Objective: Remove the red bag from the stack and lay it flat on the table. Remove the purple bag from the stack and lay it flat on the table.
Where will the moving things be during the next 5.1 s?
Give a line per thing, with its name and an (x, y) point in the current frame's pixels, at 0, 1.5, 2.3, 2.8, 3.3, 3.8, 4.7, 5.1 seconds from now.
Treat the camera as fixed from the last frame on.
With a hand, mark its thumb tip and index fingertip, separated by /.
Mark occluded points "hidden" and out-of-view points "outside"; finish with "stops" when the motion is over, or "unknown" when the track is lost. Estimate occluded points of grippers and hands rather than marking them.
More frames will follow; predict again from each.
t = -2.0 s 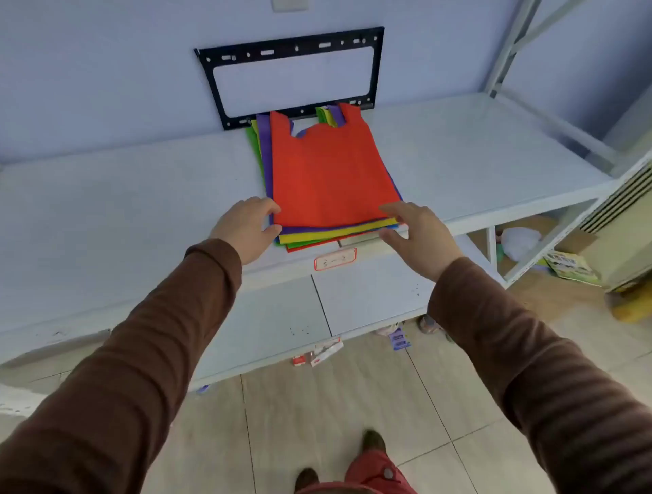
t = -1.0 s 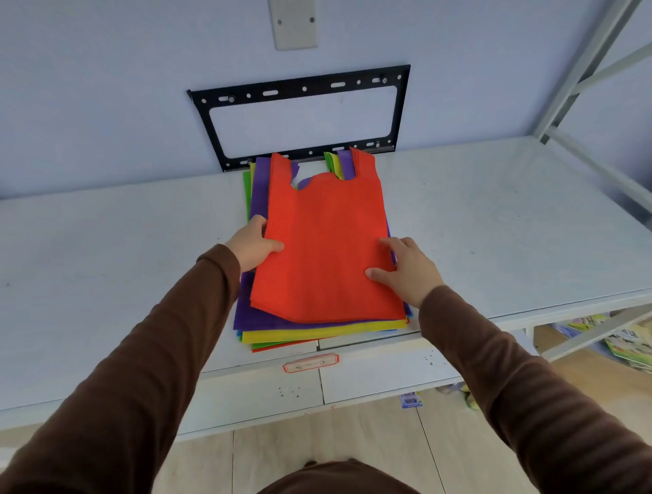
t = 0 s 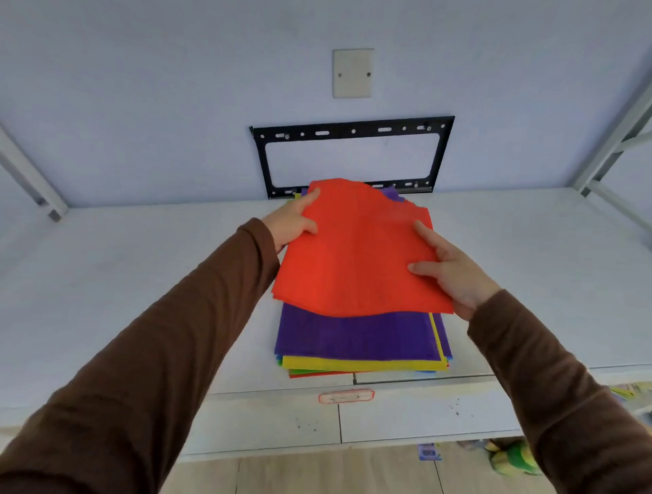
red fabric bag: (359, 242) (84, 297) (76, 290) stops
purple fabric bag: (351, 336) (351, 336) (351, 336) (351, 336) (362, 281) (371, 277) (367, 268) (376, 269)
left hand: (316, 232)/(319, 193) (2, 299)/(12, 266) (223, 280)/(227, 251) (309, 292)/(303, 262) (348, 351)/(347, 312) (345, 339)/(350, 322) (322, 310)/(321, 279) (304, 274)/(313, 279)
right hand: (409, 268)/(412, 225) (88, 318)/(112, 284) (301, 308)/(309, 287) (415, 311)/(420, 292) (408, 311)/(419, 284) (409, 342)/(397, 323) (424, 294)/(416, 279) (443, 314)/(427, 283)

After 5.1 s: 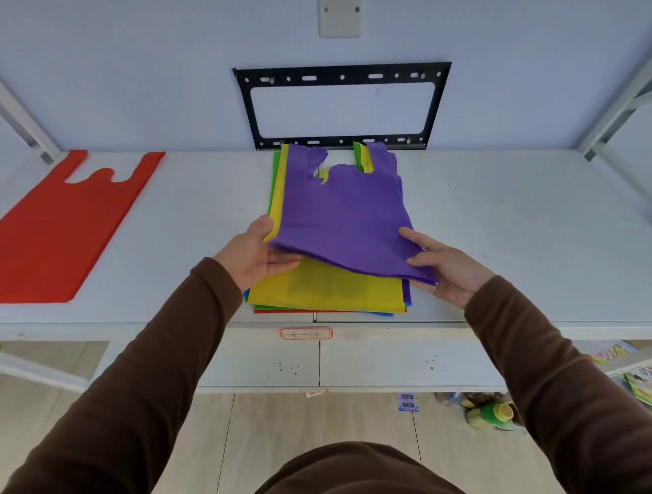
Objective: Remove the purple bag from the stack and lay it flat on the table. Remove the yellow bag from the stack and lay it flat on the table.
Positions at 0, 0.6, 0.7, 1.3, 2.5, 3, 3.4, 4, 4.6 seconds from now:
purple fabric bag: (346, 217) (339, 225) (309, 199) (207, 237) (186, 229) stops
yellow fabric bag: (326, 288) (326, 288) (326, 288) (326, 288) (326, 288) (326, 288) (333, 237) (323, 218) (363, 257)
left hand: (275, 218)/(287, 226) (293, 192)/(294, 151) (265, 162)/(270, 115) (149, 221)/(154, 191) (269, 227)/(264, 213) (285, 232)/(271, 223) (288, 243)/(279, 229) (274, 220)/(261, 213) (321, 239)/(320, 210)
right hand: (406, 262)/(396, 233) (378, 248)/(383, 210) (348, 232)/(358, 193) (219, 265)/(238, 230) (353, 264)/(355, 250) (370, 282)/(373, 263) (384, 258)/(395, 236) (375, 221)/(374, 207) (426, 286)/(418, 256)

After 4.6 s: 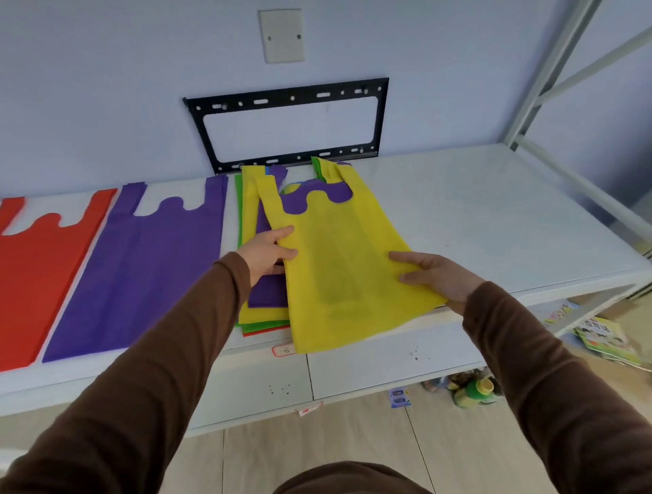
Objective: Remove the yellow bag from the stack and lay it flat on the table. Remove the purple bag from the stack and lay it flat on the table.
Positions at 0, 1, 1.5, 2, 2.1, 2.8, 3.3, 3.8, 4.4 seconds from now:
yellow fabric bag: (341, 263) (528, 220) (520, 209) stops
purple fabric bag: (267, 285) (267, 285) (267, 285) (267, 285) (267, 285) (267, 285) (267, 285) (328, 237) (329, 234)
left hand: (299, 252)/(292, 225) (480, 212)/(463, 187) (471, 202)/(455, 179) (460, 198)/(453, 189) (446, 203)/(440, 193) (269, 247)/(264, 229) (265, 272)/(268, 254) (248, 266)/(257, 257) (274, 231)/(264, 214)
right hand: (403, 280)/(391, 254) (595, 233)/(582, 209) (580, 222)/(571, 203) (560, 204)/(551, 189) (539, 206)/(528, 190) (376, 248)/(372, 232) (291, 292)/(292, 267) (275, 287)/(279, 279) (290, 269)/(289, 268)

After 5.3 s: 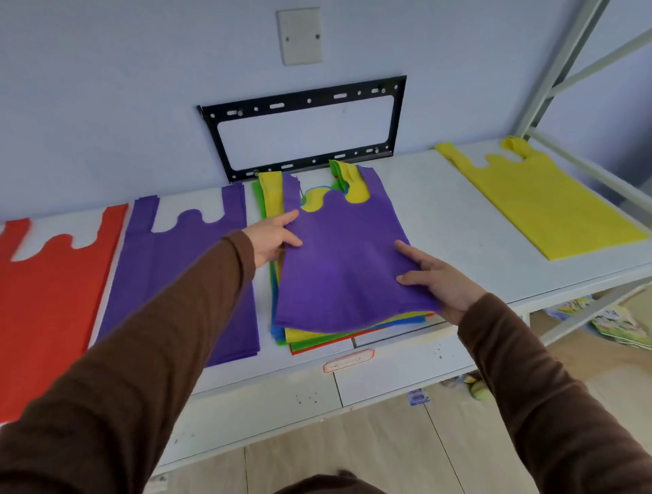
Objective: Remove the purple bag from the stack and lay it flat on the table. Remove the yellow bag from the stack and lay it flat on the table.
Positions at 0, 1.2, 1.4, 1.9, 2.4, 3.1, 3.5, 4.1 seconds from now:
purple fabric bag: (346, 260) (184, 290) stops
yellow fabric bag: (304, 334) (304, 334) (304, 334) (304, 334) (304, 334) (338, 254) (352, 226) (377, 260)
left hand: (301, 243)/(299, 215) (128, 284)/(122, 244) (131, 287)/(125, 247) (179, 253)/(178, 225) (295, 258)/(285, 233) (315, 273)/(300, 246) (296, 243)/(298, 256) (336, 249)/(323, 212)
right hand: (397, 280)/(392, 245) (237, 305)/(237, 266) (234, 307)/(236, 270) (286, 276)/(289, 259) (399, 269)/(397, 251) (385, 265)/(377, 240) (422, 201)/(400, 194) (438, 267)/(423, 231)

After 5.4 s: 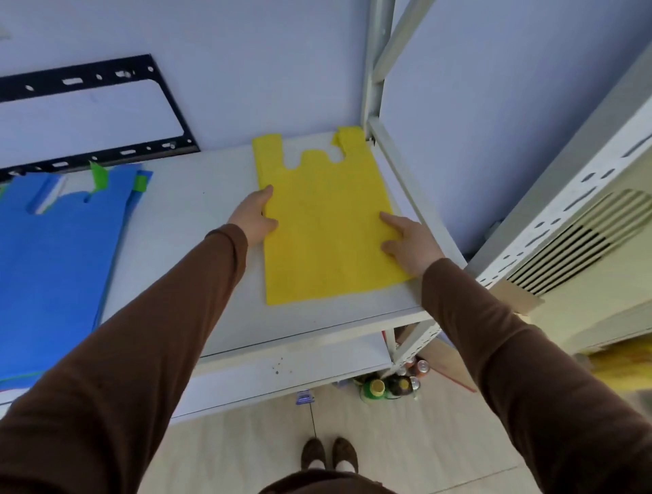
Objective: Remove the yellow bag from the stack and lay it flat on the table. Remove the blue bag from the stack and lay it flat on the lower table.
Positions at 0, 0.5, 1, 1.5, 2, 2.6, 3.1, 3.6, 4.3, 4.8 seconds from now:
blue fabric bag: (51, 275) (51, 275) (51, 275) (51, 275) (51, 275) (51, 275) (51, 275) (115, 259) (139, 258) (128, 260)
left hand: (276, 221)/(268, 186) (283, 235)/(271, 198) (256, 229)/(244, 198) (40, 282)/(36, 247) outside outside outside outside outside outside
right hand: (385, 243)/(381, 211) (396, 250)/(389, 220) (368, 247)/(369, 217) (160, 282)/(156, 254) (58, 300)/(61, 275) (12, 332)/(26, 305) outside outside outside (15, 292)/(32, 297)

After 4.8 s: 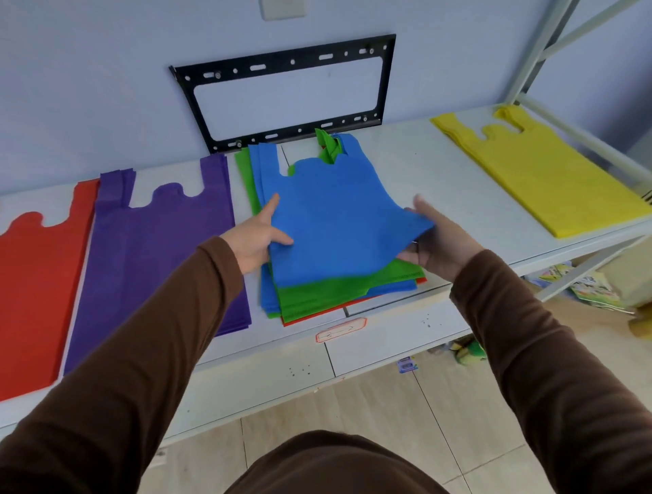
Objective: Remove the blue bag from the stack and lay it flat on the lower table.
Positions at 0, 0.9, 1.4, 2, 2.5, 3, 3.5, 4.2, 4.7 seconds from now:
blue fabric bag: (334, 219) (336, 229) (364, 184) outside outside (129, 432) (150, 398) (144, 420) (144, 420)
left hand: (293, 239)/(280, 200) (289, 209)/(285, 185) (310, 151)/(293, 108) (167, 412)/(145, 341) outside/(138, 465) (116, 396)/(112, 367) (142, 371)/(135, 345) (141, 403)/(137, 380) outside/(115, 457)
right hand: (410, 205)/(390, 218) (386, 239)/(380, 211) (431, 205)/(423, 166) outside/(346, 450) outside (199, 422)/(198, 380) (205, 396)/(208, 365) (220, 415)/(226, 399) (209, 486)/(210, 448)

